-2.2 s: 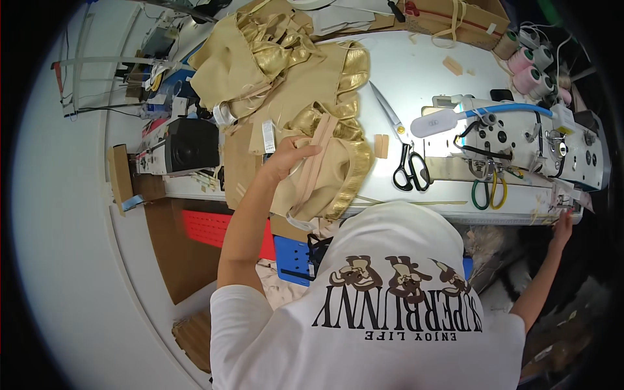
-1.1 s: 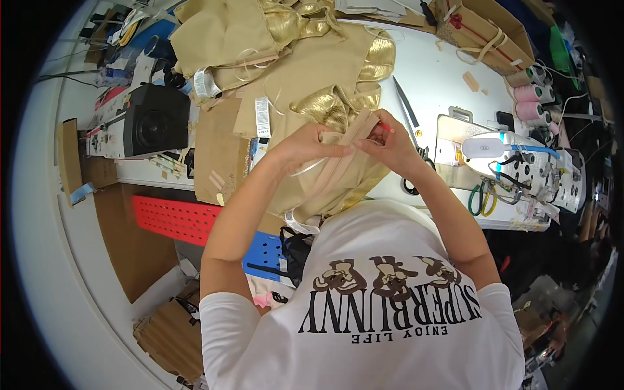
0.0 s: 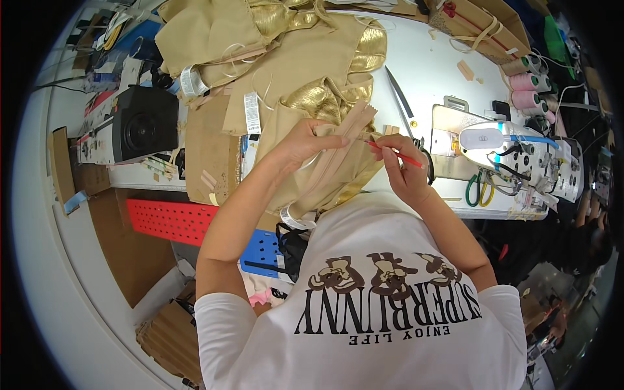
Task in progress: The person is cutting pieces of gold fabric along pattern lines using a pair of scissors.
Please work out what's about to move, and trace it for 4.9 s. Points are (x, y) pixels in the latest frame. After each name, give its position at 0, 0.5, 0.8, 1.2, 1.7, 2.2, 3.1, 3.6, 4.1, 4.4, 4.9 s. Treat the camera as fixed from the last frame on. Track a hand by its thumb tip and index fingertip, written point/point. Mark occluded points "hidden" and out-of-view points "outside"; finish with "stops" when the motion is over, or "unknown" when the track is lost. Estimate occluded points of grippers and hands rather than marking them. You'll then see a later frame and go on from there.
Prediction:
red marking pen: (398, 154) (391, 153) (391, 154) (391, 154) (382, 134) (383, 129) (388, 161) (377, 158) (378, 156) (389, 150) (421, 180)
left hand: (347, 142)/(347, 135) (348, 143)/(349, 135) (348, 144)/(349, 136) (348, 144)/(349, 137) (350, 146)/(350, 138) (340, 151)/(342, 144) (343, 149)/(347, 141) (345, 150)/(347, 144) (347, 150)/(346, 145) (343, 150)/(341, 146) (334, 150)/(336, 144)
right hand: (385, 148)/(381, 142) (379, 148)/(375, 143) (379, 148)/(376, 143) (381, 148)/(376, 144) (362, 141)/(372, 129) (356, 142)/(374, 129) (379, 148)/(365, 139) (368, 151)/(365, 150) (367, 149)/(363, 145) (386, 141)/(376, 135) (425, 182)/(426, 176)

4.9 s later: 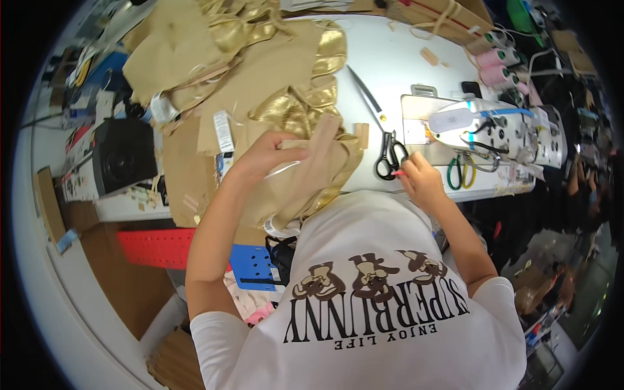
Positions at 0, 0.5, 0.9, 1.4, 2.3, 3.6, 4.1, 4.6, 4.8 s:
large black-handled scissors: (383, 119) (383, 119) (383, 119) (383, 128) (332, 112) (391, 196) (371, 194) (360, 190) (359, 190)
red marking pen: (399, 173) (438, 147) (443, 150) stops
tan garment with gold ruffle and zipper: (307, 166) (305, 170) (303, 171) (303, 171) (294, 176) (292, 180) (276, 174) (269, 172) (269, 172)
left hand: (307, 155)/(308, 149) (307, 152)/(310, 146) (307, 148)/(312, 144) (307, 146)/(307, 140) (333, 176)/(335, 155) (320, 141)/(323, 135) (330, 148)/(335, 142) (335, 152)/(340, 144) (335, 153)/(340, 146)
right hand: (404, 174)/(404, 167) (441, 158)/(441, 152) (397, 159)/(405, 138) (395, 167)/(400, 146) (351, 161)/(363, 127) (437, 235)/(437, 201) (426, 225)/(426, 188) (418, 222)/(419, 182) (417, 222)/(419, 183)

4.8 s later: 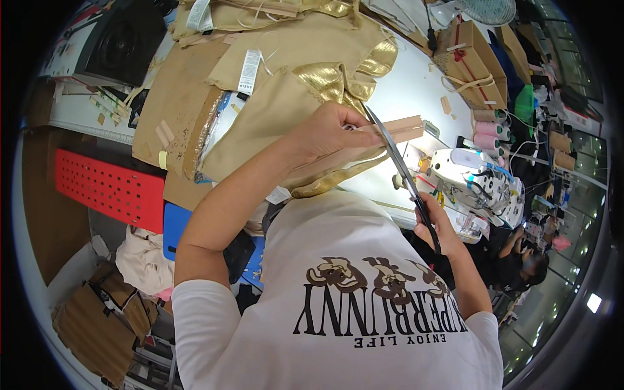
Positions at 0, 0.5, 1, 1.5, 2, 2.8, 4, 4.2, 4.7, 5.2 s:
large black-handled scissors: (408, 180) (405, 181) (403, 183) (401, 183) (405, 139) (368, 127) (364, 103) (359, 102) (359, 107) (387, 105)
tan garment with gold ruffle and zipper: (293, 132) (291, 130) (290, 132) (289, 129) (310, 132) (322, 154) (316, 153) (314, 154) (312, 152) (317, 151)
left hand: (376, 141)/(378, 138) (378, 148)/(379, 145) (378, 156)/(378, 152) (373, 152)/(372, 149) (361, 174)/(364, 170) (362, 145)/(362, 144) (349, 155)/(344, 147) (349, 150)/(348, 145) (342, 144)/(345, 138) (345, 137)/(345, 139)
right hand: (414, 229)/(413, 199) (407, 229)/(410, 200) (402, 227)/(406, 200) (403, 226)/(407, 204) (398, 188)/(418, 157) (366, 183)/(376, 141) (360, 155)/(380, 126) (360, 151)/(383, 126) (358, 149)/(375, 122) (377, 146)/(393, 121)

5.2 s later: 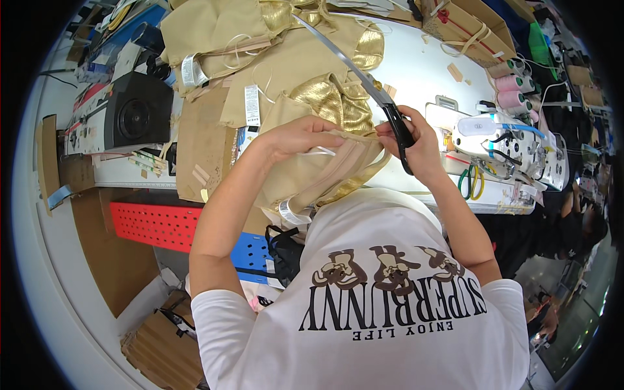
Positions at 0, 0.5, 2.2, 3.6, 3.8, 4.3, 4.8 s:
large black-handled scissors: (382, 97) (358, 114) (416, 148) (417, 138) (415, 135) (414, 137) (382, 103)
tan garment with gold ruffle and zipper: (322, 162) (320, 162) outside (215, 34) stops
tan garment with gold ruffle and zipper: (308, 55) (308, 55) (308, 55) (299, 81) (299, 80) (321, 108) (325, 166)
right hand: (382, 140)/(391, 110) (371, 158)/(373, 122) (413, 183)/(426, 161) (409, 167)/(426, 155) (407, 163)/(426, 152) (405, 172)/(421, 155) (377, 165)/(395, 119)

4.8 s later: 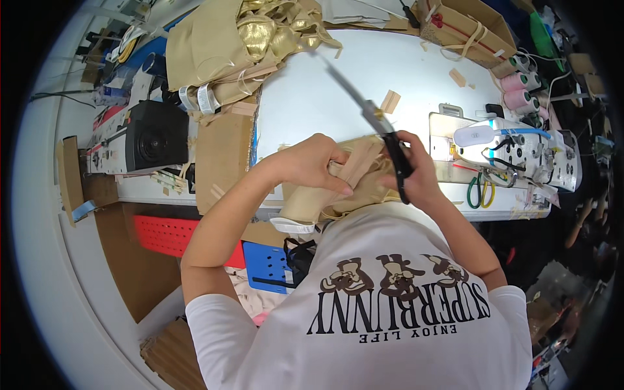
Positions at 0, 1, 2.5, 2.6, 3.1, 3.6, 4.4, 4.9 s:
large black-handled scissors: (378, 121) (364, 128) (340, 128) (345, 129) (358, 116) (402, 126) (439, 209) (439, 207)
tan garment with gold ruffle and zipper: (336, 180) (329, 189) (325, 188) (329, 189) (336, 185) (338, 184) (333, 180) (332, 180)
left hand: (347, 195)/(338, 176) (353, 172)/(359, 154) (330, 179)/(332, 166) (337, 181)/(340, 169) (349, 171)/(348, 163) (351, 168)/(351, 154) stops
right hand: (376, 182)/(392, 135) (374, 182)/(382, 147) (358, 182)/(355, 144) (359, 179)/(359, 148) (366, 164)/(369, 140) (404, 178)/(411, 149) (446, 253)/(459, 215) (444, 251)/(459, 213)

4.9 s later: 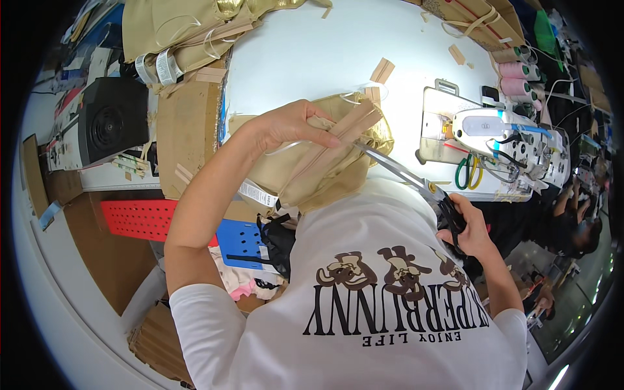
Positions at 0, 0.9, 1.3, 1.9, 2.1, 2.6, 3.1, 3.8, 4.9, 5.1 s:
large black-handled scissors: (431, 190) (429, 191) (429, 188) (426, 181) (423, 178) (416, 175) (409, 172) (410, 176) (407, 177) (412, 172)
tan garment with gold ruffle and zipper: (314, 158) (314, 159) (313, 162) (312, 164) (312, 165) (312, 165) (311, 166) (307, 167) stops
left hand: (339, 147)/(339, 134) (335, 153)/(338, 138) (331, 160)/(336, 143) (339, 167)/(339, 147) (340, 173)/(343, 150) (337, 168)/(344, 148) (338, 166)/(341, 143) (343, 179)/(347, 154) (344, 189)/(349, 165) (346, 180)/(351, 156)
right hand: (435, 238)/(451, 198) (435, 235)/(447, 199) (434, 234)/(448, 195) (434, 231)/(449, 186) (430, 229)/(445, 182) (423, 229)/(439, 175) (417, 227)/(433, 172) (426, 210)/(431, 178) stops

